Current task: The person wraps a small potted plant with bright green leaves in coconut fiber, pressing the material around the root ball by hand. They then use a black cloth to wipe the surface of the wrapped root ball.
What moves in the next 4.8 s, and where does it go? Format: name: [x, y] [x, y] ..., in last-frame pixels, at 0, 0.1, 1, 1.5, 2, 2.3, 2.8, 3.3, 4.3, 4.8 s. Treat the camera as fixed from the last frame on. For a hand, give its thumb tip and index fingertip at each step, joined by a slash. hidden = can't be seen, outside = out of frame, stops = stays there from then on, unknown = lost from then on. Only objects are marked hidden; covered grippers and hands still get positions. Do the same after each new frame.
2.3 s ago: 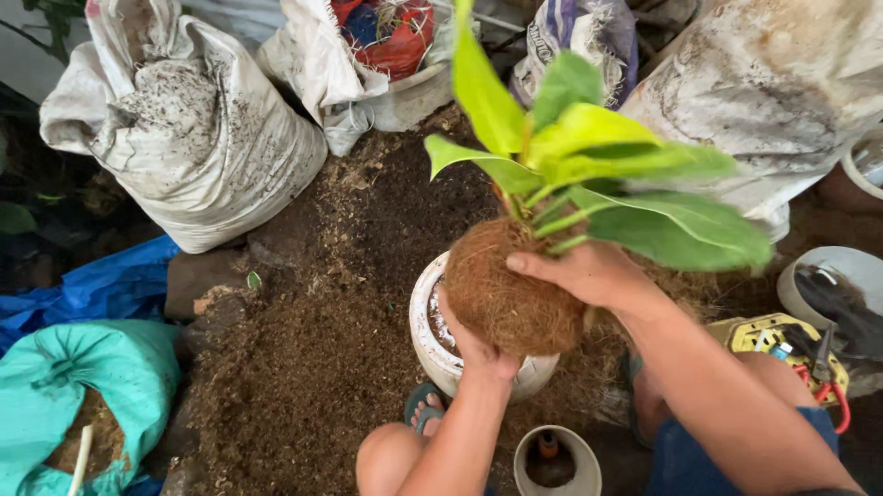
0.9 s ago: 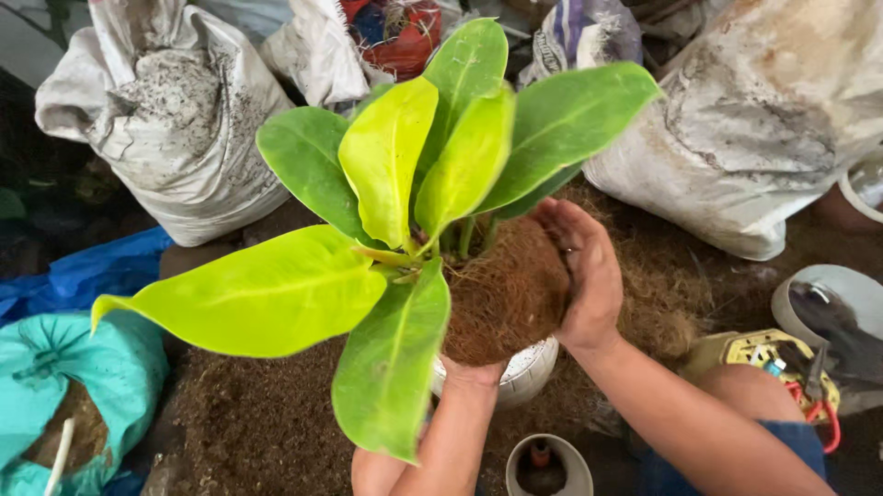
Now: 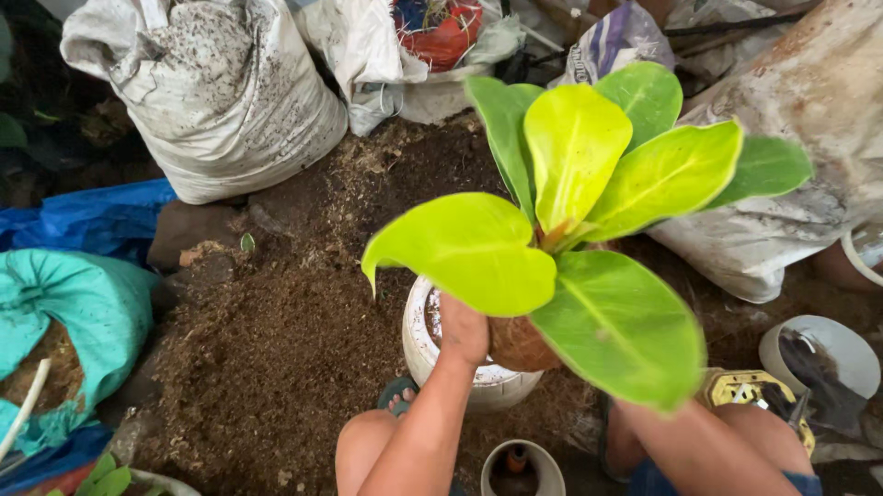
green plant with coconut fiber root ball: [552, 248] [553, 233] [445, 246] [494, 258] [491, 251] [513, 243] [494, 203] [575, 221] [529, 214] [508, 236]
left hand: [475, 273]/[481, 239] [427, 260]/[469, 233] [440, 280]/[482, 257] [473, 279]/[522, 262] [459, 283]/[496, 260] [472, 284]/[514, 259] [444, 274]/[483, 238] [434, 266]/[489, 248] [418, 277]/[456, 231] [552, 312]/[513, 246]
right hand: [603, 236]/[553, 218] [597, 235]/[546, 216] [589, 268]/[561, 246] [637, 240]/[588, 222] [637, 236]/[586, 217] [623, 259]/[578, 229] [525, 347]/[593, 253] [618, 250]/[563, 240] [626, 270]/[556, 237] [622, 224]/[563, 233]

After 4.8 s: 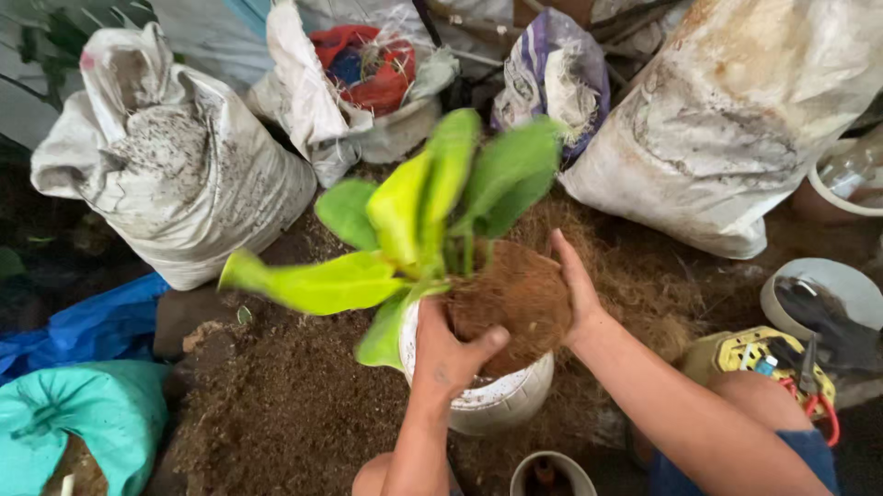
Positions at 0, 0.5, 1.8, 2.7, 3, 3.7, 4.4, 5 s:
green plant with coconut fiber root ball: [455, 269] [412, 311] [266, 370] [376, 356] [328, 356] [354, 340] [331, 334] [327, 336]
left hand: [502, 333]/[462, 277] [450, 313]/[435, 289] [257, 362]/[289, 309] [365, 352]/[409, 325] [323, 359]/[366, 322] [359, 335]/[380, 314] [338, 325]/[355, 304] [335, 328]/[351, 308]
right hand: [560, 234]/[511, 253] [531, 244]/[497, 249] unknown

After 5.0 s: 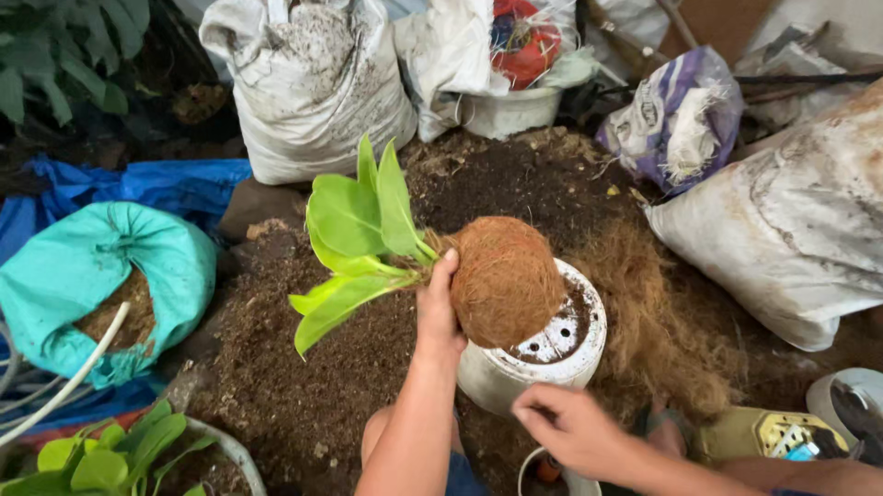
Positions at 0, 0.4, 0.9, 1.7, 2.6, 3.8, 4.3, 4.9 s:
green plant with coconut fiber root ball: [435, 262] [491, 283] [444, 267] [463, 264] [444, 253] [507, 290] [482, 250] [521, 289]
left hand: [450, 257]/[461, 245] [513, 293]/[510, 268] [466, 268]/[472, 245] [468, 263]/[495, 250] [455, 261]/[471, 244] [514, 304]/[516, 273] [488, 265]/[502, 248] [531, 321]/[518, 291]
right hand: [525, 410]/[522, 410] [596, 253]/[582, 250] [542, 427]/[539, 424] [527, 396]/[523, 395] [536, 419]/[529, 417] [648, 310]/[624, 298] [537, 398]/[529, 389] [629, 384]/[626, 387]

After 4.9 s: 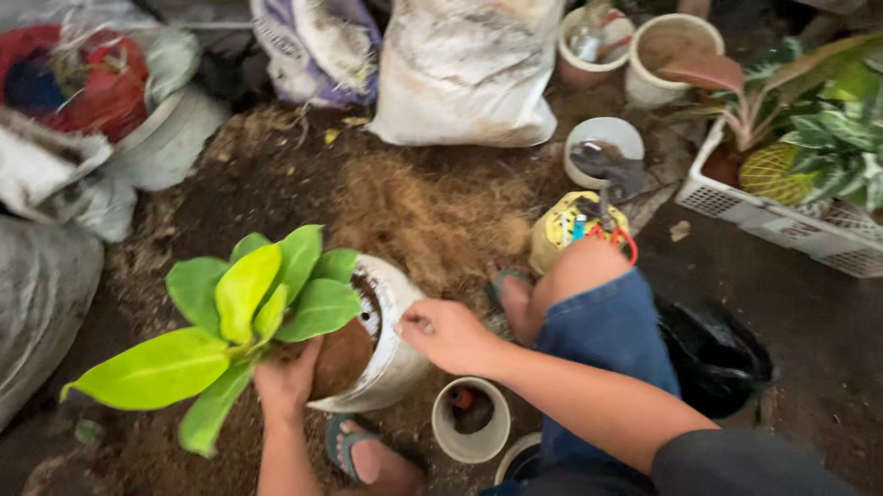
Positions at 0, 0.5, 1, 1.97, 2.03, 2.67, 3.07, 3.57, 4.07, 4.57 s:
small black cloth piece: hidden hidden hidden hidden hidden [178, 284] [385, 318] [382, 311] [380, 305] [370, 329]
small black cloth piece: hidden hidden [580, 191] hidden hidden [359, 401] [367, 328] [380, 349] [374, 349] [370, 365]
left hand: [319, 336]/[289, 320] [304, 366]/[257, 357] [319, 419]/[291, 431] unknown
right hand: [408, 327]/[413, 327] [614, 147]/[614, 141] [575, 198]/[586, 187] [308, 325]/[289, 299] [315, 327]/[297, 304] [216, 301]/[215, 279] [387, 301]/[379, 304] [394, 291]/[388, 280] [390, 294]/[373, 291] [385, 322]/[379, 325]

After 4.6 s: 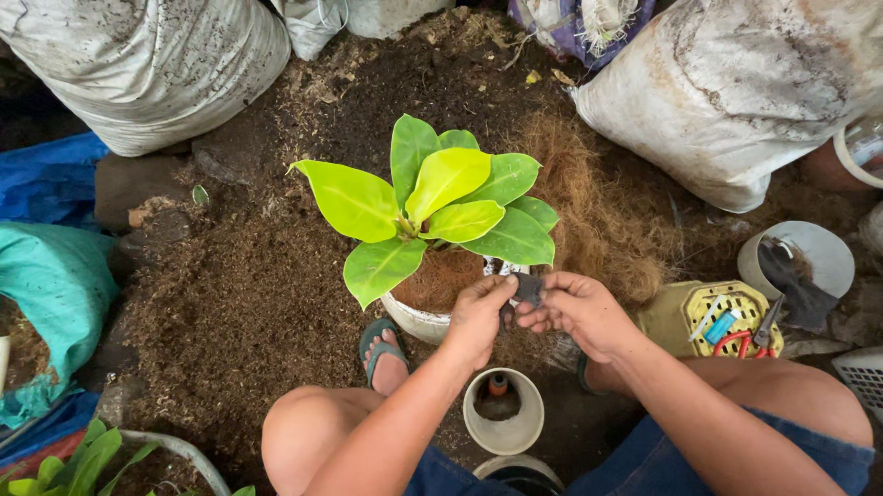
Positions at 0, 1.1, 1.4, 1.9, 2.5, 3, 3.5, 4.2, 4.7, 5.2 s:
small black cloth piece: [527, 288] [529, 280] [531, 291] [520, 285] [537, 288] [527, 291] [534, 283] [552, 286] [534, 288] [534, 288]
small black cloth piece: [505, 317] hidden hidden hidden hidden hidden [508, 304] [518, 305] [514, 305] [505, 299]
left hand: [512, 278]/[517, 289] [516, 281]/[521, 272] [521, 283]/[522, 272] [530, 293]/[525, 276] [536, 303]/[546, 278] [541, 301]/[546, 282] [537, 295]/[535, 274] [543, 309]/[540, 278] [543, 303]/[537, 278] [530, 292]/[538, 288]
right hand: [545, 292]/[535, 291] [539, 286]/[536, 272] [535, 295]/[539, 282] [527, 288]/[525, 268] [532, 293]/[518, 283] [525, 296]/[515, 274] [536, 288]/[529, 269] [535, 283]/[513, 268] [527, 296]/[521, 268] [526, 294]/[517, 269]

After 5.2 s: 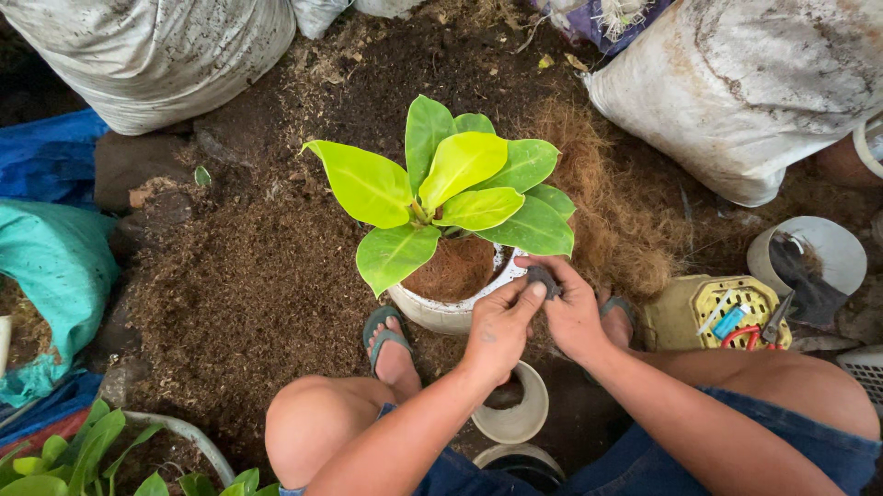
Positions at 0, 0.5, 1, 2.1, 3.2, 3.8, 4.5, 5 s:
green plant with coconut fiber root ball: [441, 218] [441, 218] [441, 218] [441, 218] [443, 215] [394, 204] [410, 180] [400, 204]
small black cloth piece: [542, 280] [539, 348] [532, 352] [526, 362] [503, 255] [478, 210] [558, 196] [591, 230]
left hand: [538, 285]/[546, 280] [488, 275]/[481, 249] [493, 277]/[486, 252] [526, 292]/[519, 273] [482, 264]/[440, 209] [434, 229]/[418, 208] [500, 285]/[428, 179] [485, 299]/[447, 208]
right hand: [534, 286]/[525, 260] [527, 335]/[527, 295] [522, 342]/[520, 290] [509, 353]/[514, 286] [501, 247]/[502, 235] [480, 218]/[475, 212] [558, 185]/[497, 178] [586, 214]/[538, 183]

